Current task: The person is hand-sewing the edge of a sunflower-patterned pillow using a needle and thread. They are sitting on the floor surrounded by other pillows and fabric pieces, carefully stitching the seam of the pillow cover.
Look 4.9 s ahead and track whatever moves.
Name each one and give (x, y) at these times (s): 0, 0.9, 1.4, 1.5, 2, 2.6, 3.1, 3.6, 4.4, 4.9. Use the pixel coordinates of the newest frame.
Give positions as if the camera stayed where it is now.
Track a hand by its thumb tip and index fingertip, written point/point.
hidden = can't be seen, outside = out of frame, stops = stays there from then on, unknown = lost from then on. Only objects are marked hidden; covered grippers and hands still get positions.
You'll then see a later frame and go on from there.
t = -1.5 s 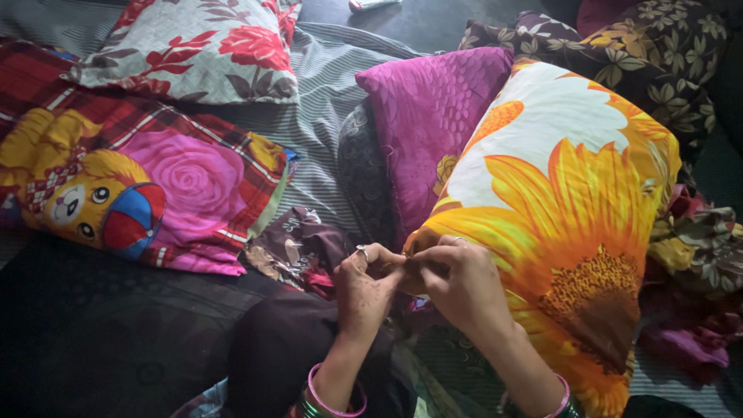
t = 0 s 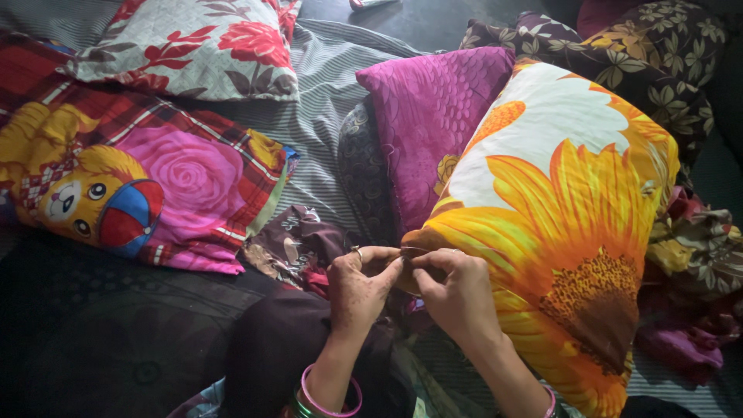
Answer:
sewing needle with thread: (411, 253) (402, 250) (405, 258) (416, 253) (499, 263) (460, 296) (617, 291) (476, 253) (405, 261) (395, 245)
left hand: (401, 259)/(397, 249) (391, 244)/(392, 244) (410, 258)/(409, 250) (421, 267)/(421, 254) (332, 229)/(352, 246) (405, 245)/(403, 244) (386, 230)/(398, 234) (398, 248)/(397, 234) (392, 260)/(394, 250) (385, 241)/(391, 246)
right hand: (418, 270)/(415, 261) (414, 257)/(411, 248) (422, 281)/(405, 258) (441, 271)/(425, 252) (515, 248)/(503, 238) (476, 315)/(465, 302) (679, 281)/(676, 259) (487, 271)/(477, 251) (414, 266)/(413, 257) (407, 255)/(407, 249)

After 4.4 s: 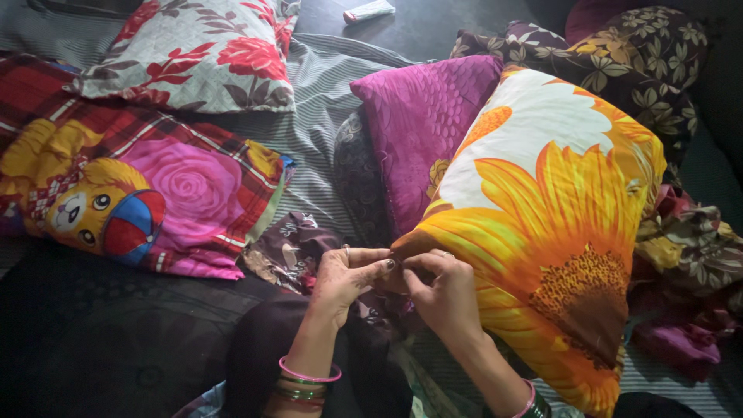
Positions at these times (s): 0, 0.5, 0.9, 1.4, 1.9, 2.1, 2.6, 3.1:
sewing needle with thread: (398, 265) (389, 250) (373, 240) (430, 269) (406, 266) (404, 266) (388, 254) (458, 264)
left hand: (387, 264)/(389, 255) (379, 246)/(385, 251) (342, 219)/(339, 218) (378, 259)/(409, 253) (359, 228)/(367, 233) (358, 231)/(366, 234) (357, 228)/(375, 221) (406, 267)/(418, 274)
right hand: (407, 270)/(406, 261) (400, 259)/(400, 253) (399, 253)/(395, 244) (462, 268)/(443, 239) (426, 282)/(418, 269) (416, 275)/(410, 265) (404, 274)/(394, 253) (489, 229)/(487, 221)

